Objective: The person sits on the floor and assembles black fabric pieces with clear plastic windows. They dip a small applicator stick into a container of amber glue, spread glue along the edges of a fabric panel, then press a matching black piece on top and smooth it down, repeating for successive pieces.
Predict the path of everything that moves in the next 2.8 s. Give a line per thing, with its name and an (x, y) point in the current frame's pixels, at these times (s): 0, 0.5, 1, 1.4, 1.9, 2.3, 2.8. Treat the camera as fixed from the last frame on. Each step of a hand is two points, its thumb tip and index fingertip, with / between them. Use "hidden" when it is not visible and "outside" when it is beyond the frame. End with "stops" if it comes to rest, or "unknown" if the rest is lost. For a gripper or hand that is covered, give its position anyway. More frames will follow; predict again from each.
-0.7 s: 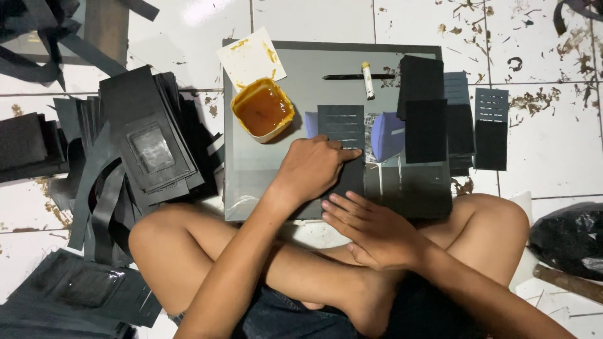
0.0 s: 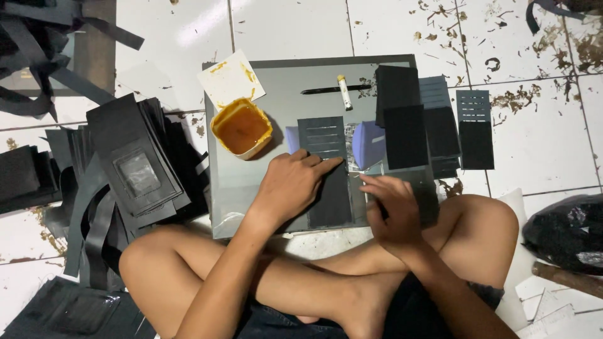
left hand: (317, 170)/(337, 161) (319, 171)/(337, 162) (320, 173)/(339, 164) (321, 180)/(338, 157) (286, 196)/(290, 185) (291, 188)/(303, 163) (298, 178)/(310, 164)
right hand: (370, 201)/(358, 188) (355, 191)/(351, 186) (361, 212)/(356, 209) (393, 242)/(392, 231) (374, 238)/(380, 226) (351, 253)/(352, 226) (326, 237)/(308, 205)

